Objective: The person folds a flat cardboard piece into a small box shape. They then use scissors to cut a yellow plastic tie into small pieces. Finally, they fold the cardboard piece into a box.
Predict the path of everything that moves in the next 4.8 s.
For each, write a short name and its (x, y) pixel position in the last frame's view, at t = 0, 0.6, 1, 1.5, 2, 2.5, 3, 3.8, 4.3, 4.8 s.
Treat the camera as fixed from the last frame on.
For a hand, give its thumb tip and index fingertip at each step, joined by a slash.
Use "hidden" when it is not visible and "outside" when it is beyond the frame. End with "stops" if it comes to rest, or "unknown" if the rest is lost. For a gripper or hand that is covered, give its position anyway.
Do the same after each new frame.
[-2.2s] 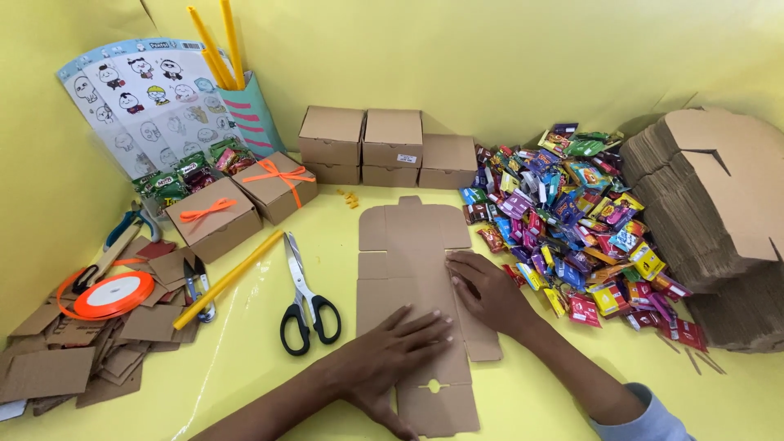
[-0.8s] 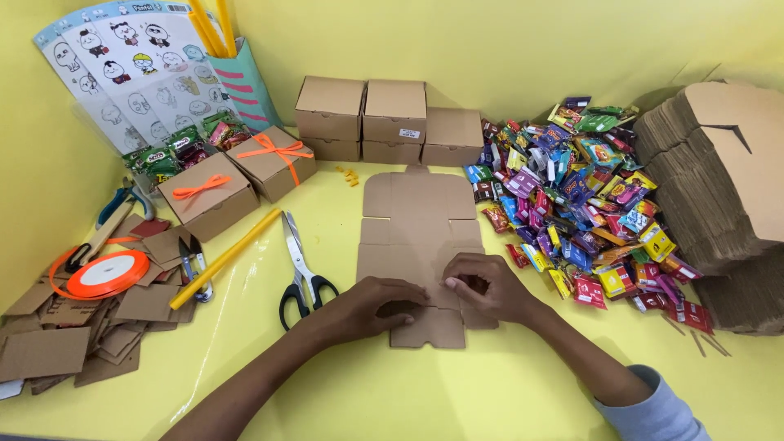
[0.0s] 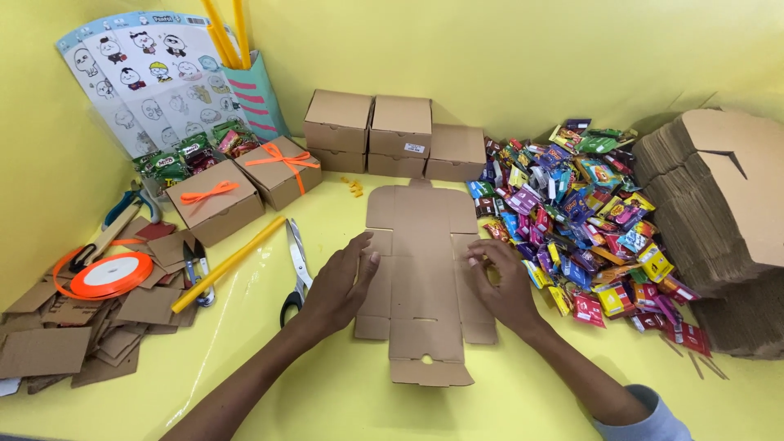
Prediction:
left hand: (378, 255)/(373, 237) (362, 248)/(362, 231) (369, 258)/(367, 234) (360, 276)/(375, 238) (386, 298)/(398, 243) (387, 303)/(403, 251) (387, 303)/(404, 251) (390, 326)/(407, 289) (392, 320)/(400, 296) (393, 322)/(401, 296)
right hand: (474, 259)/(467, 258) (457, 278)/(455, 267) (446, 290)/(439, 267) (446, 289)/(437, 267) (446, 289)/(436, 265) (467, 271)/(470, 253) (482, 263)/(481, 253) (479, 312)/(461, 287) (463, 329)/(459, 299) (457, 326)/(452, 300)

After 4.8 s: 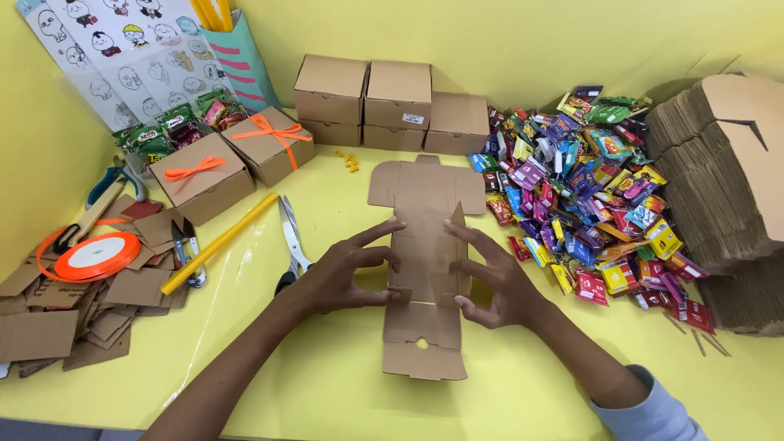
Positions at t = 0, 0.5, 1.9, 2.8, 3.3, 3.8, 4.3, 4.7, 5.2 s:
brown cardboard box blank: (425, 262) (425, 261) (429, 259) (430, 257) (429, 256) (429, 252) (430, 246) stops
left hand: (390, 301)/(398, 275) (390, 298)/(400, 272) (402, 296)/(399, 287) (390, 291)/(407, 291) (367, 286)/(405, 294) (357, 279)/(404, 290) (368, 300)/(391, 242) (382, 297)/(385, 250) (388, 288)/(381, 254)
right hand: (456, 304)/(451, 278) (451, 299)/(452, 298) (452, 296)/(459, 298) (457, 341)/(453, 297) (461, 364)/(451, 297) (461, 319)/(455, 296) (462, 292)/(472, 299) (463, 283)/(469, 294) (461, 281)/(473, 254)

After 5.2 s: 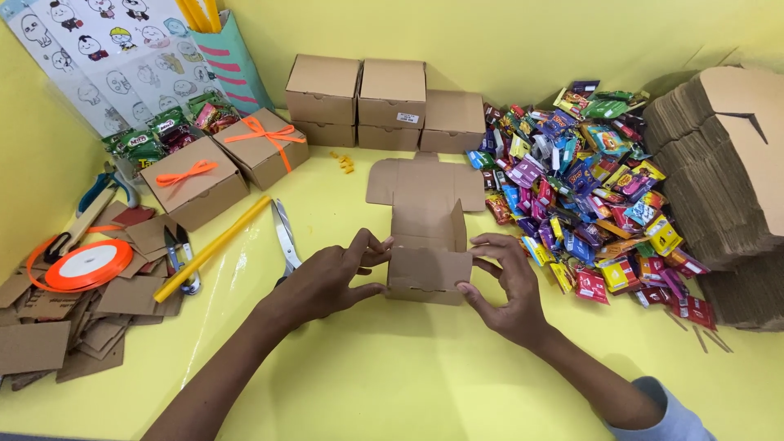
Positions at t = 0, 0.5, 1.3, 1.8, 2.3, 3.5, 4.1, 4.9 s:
left hand: (386, 292)/(378, 257) (386, 287)/(376, 255) (383, 289)/(400, 253) (385, 290)/(402, 249) (385, 291)/(397, 259) (383, 292)/(393, 278) stops
right hand: (460, 284)/(472, 256) (458, 283)/(461, 262) (457, 283)/(462, 259) (455, 283)/(463, 263) (457, 284)/(466, 266) (457, 284)/(459, 283) (443, 300)/(448, 288) (439, 299)/(449, 291)

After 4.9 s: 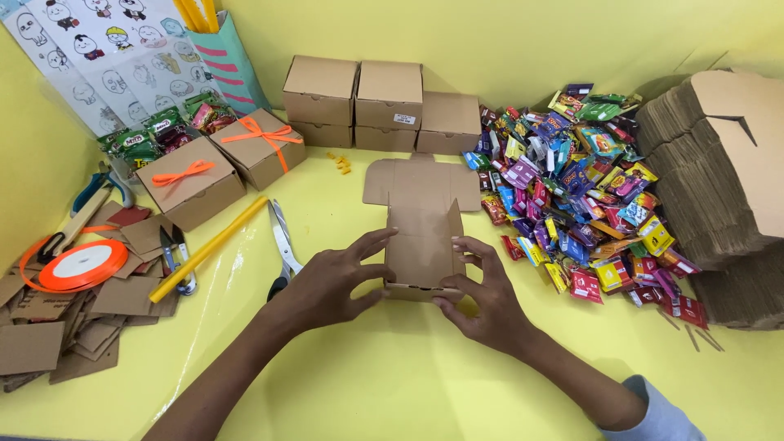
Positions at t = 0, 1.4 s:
left hand: (380, 296)/(390, 283) (400, 299)/(391, 287)

